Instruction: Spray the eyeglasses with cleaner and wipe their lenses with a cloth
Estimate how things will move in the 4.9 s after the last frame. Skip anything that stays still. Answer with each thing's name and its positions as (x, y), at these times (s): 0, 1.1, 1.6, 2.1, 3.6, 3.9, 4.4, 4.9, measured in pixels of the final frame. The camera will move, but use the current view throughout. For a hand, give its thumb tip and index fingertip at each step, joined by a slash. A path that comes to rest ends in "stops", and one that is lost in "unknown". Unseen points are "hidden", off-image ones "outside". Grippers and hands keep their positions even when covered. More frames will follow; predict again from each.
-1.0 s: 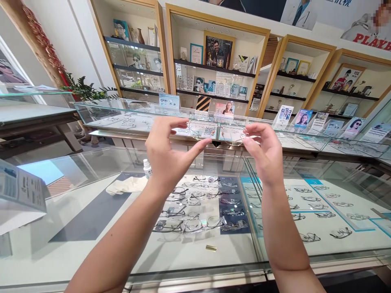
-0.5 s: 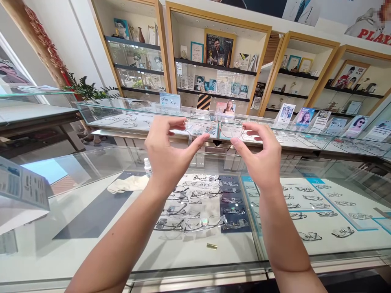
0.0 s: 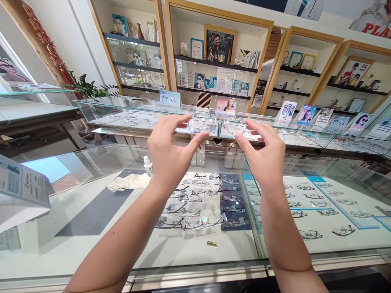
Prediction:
right hand: (238, 134)/(242, 121) (236, 136)/(240, 127) (235, 137)/(239, 129) (233, 138)/(238, 130) (239, 135)/(244, 127) (234, 136)/(238, 129) (235, 138)/(238, 129) (234, 135)/(239, 125)

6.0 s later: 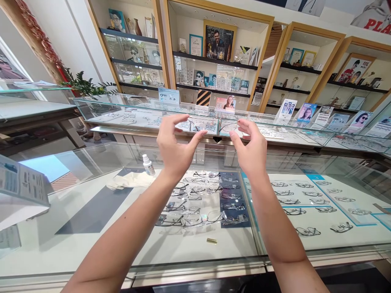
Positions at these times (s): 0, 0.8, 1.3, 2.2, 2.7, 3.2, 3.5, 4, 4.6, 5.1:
thin metal eyeglasses with brown temple tips: (213, 126) (209, 121) (209, 125) (210, 135) (212, 137) (216, 136) (213, 130) (214, 146) (215, 186) (213, 188)
left hand: (206, 130)/(190, 118) (200, 126)/(179, 111) (204, 132)/(183, 113) (216, 145)/(206, 123) (218, 148)/(206, 122) (215, 141)/(201, 121) (222, 141)/(219, 146) (215, 147)/(210, 153) (208, 199)/(209, 198) (206, 203)/(210, 200)
right hand: (232, 132)/(235, 120) (240, 129)/(232, 121) (239, 128)/(234, 126) (226, 139)/(223, 141) (223, 140)/(223, 143) (224, 138)/(223, 140) (220, 138)/(217, 140) (222, 142)/(224, 152) (224, 139)/(237, 156) (222, 141)/(239, 157)

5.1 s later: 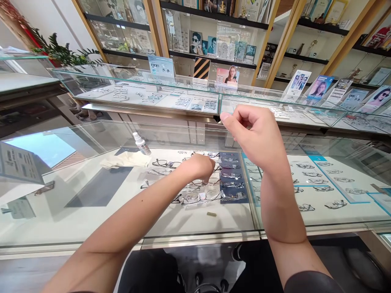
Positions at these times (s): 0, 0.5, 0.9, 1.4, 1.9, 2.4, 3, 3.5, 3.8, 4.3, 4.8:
round dark-rimmed eyeglasses: hidden hidden (207, 167) (206, 140) (207, 112) (211, 109) (212, 109) (212, 108) (214, 109) (213, 109) (216, 113)
left hand: (204, 184)/(207, 181) (202, 170)/(204, 168) (202, 170)/(204, 170) (205, 141)/(203, 145) (207, 112)/(204, 119) (216, 113)/(208, 118) (217, 114)/(209, 117) (216, 113)/(209, 118) (218, 114)/(210, 118) (218, 115)/(210, 119) (218, 119)/(212, 122)
right hand: (218, 113)/(240, 135) (214, 109)/(235, 135) (238, 86)/(245, 123) (247, 80)/(255, 116) (240, 88)/(248, 114) (219, 120)/(234, 110) (219, 116)/(238, 112) (218, 116)/(238, 113) (215, 116)/(237, 114) (215, 118)/(237, 113) (216, 122)/(236, 114)

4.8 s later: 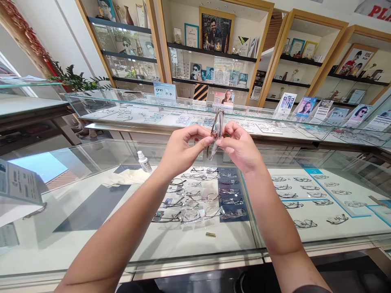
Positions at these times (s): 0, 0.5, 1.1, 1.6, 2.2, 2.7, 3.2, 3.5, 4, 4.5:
round dark-rimmed eyeglasses: (216, 134) (214, 132) (213, 133) (208, 130) (207, 132) (205, 130) (211, 131) (211, 131) (211, 131) (214, 129)
left hand: (217, 139)/(213, 142) (217, 136)/(210, 140) (214, 137)/(207, 140) (204, 135)/(198, 139) (202, 137)/(197, 142) (206, 132)/(201, 136) (213, 134)/(208, 136) stops
right hand: (216, 142)/(232, 135) (216, 138)/(233, 134) (215, 142)/(233, 135) (226, 139)/(243, 133) (237, 133)/(257, 130) (239, 128)/(254, 132) (220, 139)/(231, 140) (216, 141)/(229, 140) (212, 139)/(226, 136) (219, 135)/(231, 131)

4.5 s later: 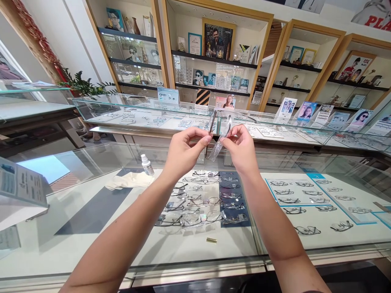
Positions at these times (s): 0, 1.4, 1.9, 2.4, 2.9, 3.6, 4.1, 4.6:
round dark-rimmed eyeglasses: (216, 133) (206, 124) (206, 123) (204, 119) (209, 132) (212, 152) (228, 155) (232, 153)
small white spray bottle: (147, 164) (147, 164) (147, 164) (147, 164) (147, 164) (147, 164) (148, 166) (158, 167)
left hand: (216, 138)/(210, 140) (193, 125)/(191, 131) (197, 127)/(194, 132) (193, 125)/(189, 128) (209, 134)/(206, 136) (210, 162)/(209, 162) (156, 165)/(142, 156) unknown
right hand: (221, 139)/(233, 136) (227, 138)/(239, 136) (226, 138)/(239, 137) (226, 137)/(239, 139) (225, 136)/(237, 139) (206, 168)/(205, 160) (225, 160)/(221, 162) (228, 158)/(225, 160)

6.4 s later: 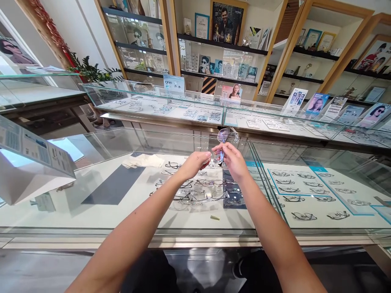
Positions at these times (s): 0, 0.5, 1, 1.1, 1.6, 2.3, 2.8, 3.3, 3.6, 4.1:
round dark-rimmed eyeglasses: (224, 142) (224, 143) (224, 143) (224, 143) (221, 144) (222, 145) (222, 144) (219, 145) stops
small white spray bottle: (207, 157) (192, 148) (157, 145) stops
cream cleaning cloth: (144, 161) (144, 161) (144, 161) (144, 161) (144, 161) (127, 164) (170, 146) (197, 156) (201, 157) (204, 160)
left hand: (212, 152)/(206, 166) (193, 139)/(195, 152) (164, 148)/(161, 145) (163, 148)/(161, 145) (165, 153)/(160, 147) (167, 153)/(157, 153) (159, 127)/(160, 129) (204, 146)/(199, 141) (209, 150)/(203, 144) (209, 152)/(210, 147)
right hand: (222, 146)/(218, 151) (223, 145)/(219, 151) (223, 146)/(220, 151) (223, 147)/(220, 151) (222, 147)/(219, 152) (221, 148)/(219, 153) (221, 147)/(218, 153) (218, 150)/(214, 156) (215, 155)/(208, 162) (218, 151)/(212, 156)

